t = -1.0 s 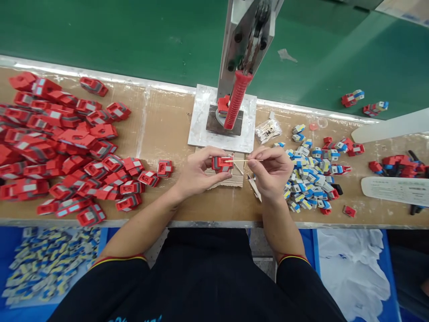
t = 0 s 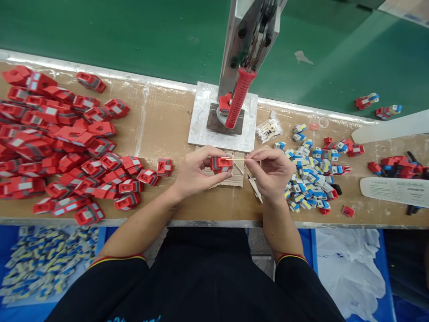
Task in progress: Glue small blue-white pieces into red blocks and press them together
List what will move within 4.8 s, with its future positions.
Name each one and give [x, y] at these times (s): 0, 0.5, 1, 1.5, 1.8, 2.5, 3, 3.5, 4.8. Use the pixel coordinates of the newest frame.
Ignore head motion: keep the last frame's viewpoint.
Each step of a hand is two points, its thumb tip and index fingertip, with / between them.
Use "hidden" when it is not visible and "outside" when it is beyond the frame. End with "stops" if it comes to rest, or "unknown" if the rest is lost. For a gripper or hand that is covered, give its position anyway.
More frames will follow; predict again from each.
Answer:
red block with grey stripe: [221, 164] [207, 146] [210, 148] [221, 159] [220, 159] [219, 158] [218, 157] [218, 159] [207, 146]
left hand: [233, 176]/[228, 160] [220, 158]/[212, 140] [221, 159]/[217, 145] [228, 168]/[228, 157] [228, 167]/[228, 157] [227, 167]/[227, 156] [227, 166]/[226, 154] [227, 166]/[226, 155] [217, 158]/[214, 141]
right hand: [245, 160]/[251, 163] [241, 156]/[244, 160] [243, 154]/[247, 158] [238, 161]/[244, 163] [236, 161]/[241, 163] [236, 161]/[242, 163] [240, 159]/[246, 164] [237, 160]/[242, 165] [296, 144]/[296, 138]

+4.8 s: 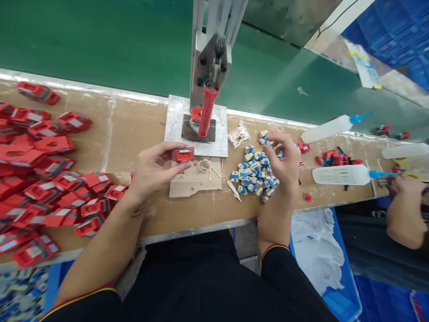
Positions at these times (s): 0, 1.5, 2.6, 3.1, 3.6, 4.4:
red block with grey stripe: [183, 154] [192, 159] [198, 167] [168, 148] [190, 125] [193, 166]
small blue-white piece: [273, 146] [209, 167] [203, 181] [167, 160] [173, 166] [184, 178]
red block with blue-white insert: [196, 114] [196, 114] [196, 114] [196, 114] [196, 114] [208, 145]
left hand: [194, 164]/[189, 148] [200, 169]/[200, 151] [205, 192]/[210, 172] [177, 176]/[173, 129] [187, 147]/[198, 132] [185, 194]/[204, 163]
right hand: [260, 146]/[259, 141] [210, 173]/[215, 165] [204, 184]/[202, 160] [220, 148]/[225, 135] [213, 169]/[196, 149] [205, 175]/[210, 142]

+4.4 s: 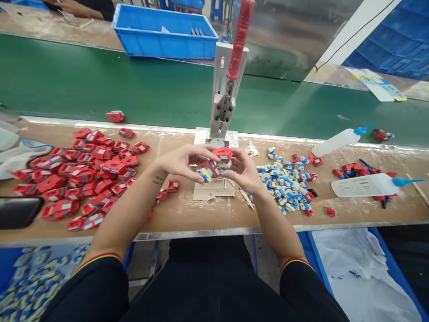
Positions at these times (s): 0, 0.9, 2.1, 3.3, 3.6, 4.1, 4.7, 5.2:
red block with grey stripe: [212, 166] [197, 142] [219, 149] [218, 138] stops
small blue-white piece: [206, 174] [197, 148] [219, 158] hidden hidden hidden hidden hidden
red block with blue-white insert: [223, 157] [255, 127] [277, 126] stops
red-handled press lever: [241, 38] [241, 38] [241, 38] [233, 116] [226, 131] [222, 133] [225, 136] [219, 135]
left hand: [206, 185]/[219, 165] [203, 155]/[198, 133] [224, 167]/[217, 145] [219, 145]/[214, 135] [220, 146]/[215, 134] stops
right hand: [219, 174]/[224, 153] [255, 127]/[261, 114] [217, 166]/[217, 141] [225, 120]/[218, 107] [223, 138]/[215, 126] [222, 140]/[213, 130] [228, 138]/[229, 130] [211, 146]/[217, 146]

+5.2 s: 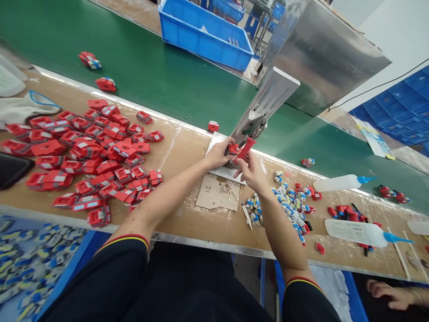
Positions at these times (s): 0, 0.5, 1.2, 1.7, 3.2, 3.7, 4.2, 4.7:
red block with grey stripe: hidden hidden hidden [180, 185] [214, 179] [222, 186] [222, 187] [219, 181]
thin wooden glue stick: [233, 192] [233, 192] [233, 192] [232, 191] [245, 184] [234, 188] stops
left hand: [233, 157]/[235, 146] [232, 156]/[236, 142] [234, 158]/[233, 147] [185, 188]/[188, 179] [223, 187]/[221, 172] [228, 200]/[223, 184] [228, 200]/[224, 183] [224, 193]/[216, 178]
right hand: [233, 158]/[236, 158] [274, 156]/[265, 148] [266, 175]/[255, 177] [234, 193]/[233, 188] [255, 184]/[259, 188] [244, 186]/[247, 190] [240, 186]/[243, 189] [239, 186]/[240, 189]

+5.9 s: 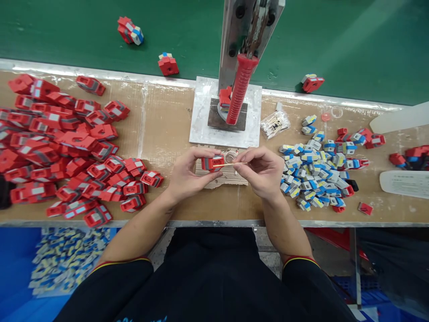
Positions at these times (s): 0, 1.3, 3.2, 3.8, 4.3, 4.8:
red block with grey stripe: [213, 163] [212, 164] [204, 152] [203, 150] [203, 149] [205, 153]
thin wooden glue stick: [225, 165] [228, 163] [241, 163] stops
small blue-white piece: hidden hidden [291, 142] [258, 143] [251, 150] [220, 161]
left hand: [224, 178]/[214, 158] [223, 177]/[216, 159] [212, 167]/[202, 143] [211, 162]/[206, 139] [209, 161]/[200, 136] [213, 166]/[210, 133]
right hand: [230, 163]/[239, 165] [235, 162]/[243, 167] [285, 143]/[280, 140] [254, 157]/[260, 137] [253, 161]/[246, 136] [221, 168]/[211, 152]

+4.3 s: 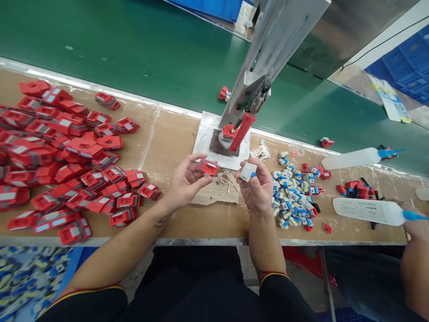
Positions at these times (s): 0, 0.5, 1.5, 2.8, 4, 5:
red block with grey stripe: [228, 131] [228, 131] [228, 131] [228, 131] [256, 154] [256, 125]
red block with grey stripe: [208, 167] [210, 171] [216, 187] [220, 140] [225, 144] [210, 127]
small blue-white piece: hidden hidden hidden hidden [269, 170] [264, 120]
small blue-white piece: [247, 172] [224, 178] [217, 202] hidden [218, 153] [204, 133]
red-handled press lever: [242, 132] [242, 132] [242, 132] [272, 127] outside outside
left hand: [214, 178]/[207, 157] [215, 182]/[215, 156] [215, 216]/[217, 180] [223, 160]/[228, 145] [221, 164]/[223, 136] [219, 141]/[212, 120]
right hand: [250, 180]/[243, 161] [223, 184]/[220, 170] [216, 215]/[222, 175] [306, 195]/[262, 133] [262, 173]/[268, 171] [263, 123]/[260, 112]

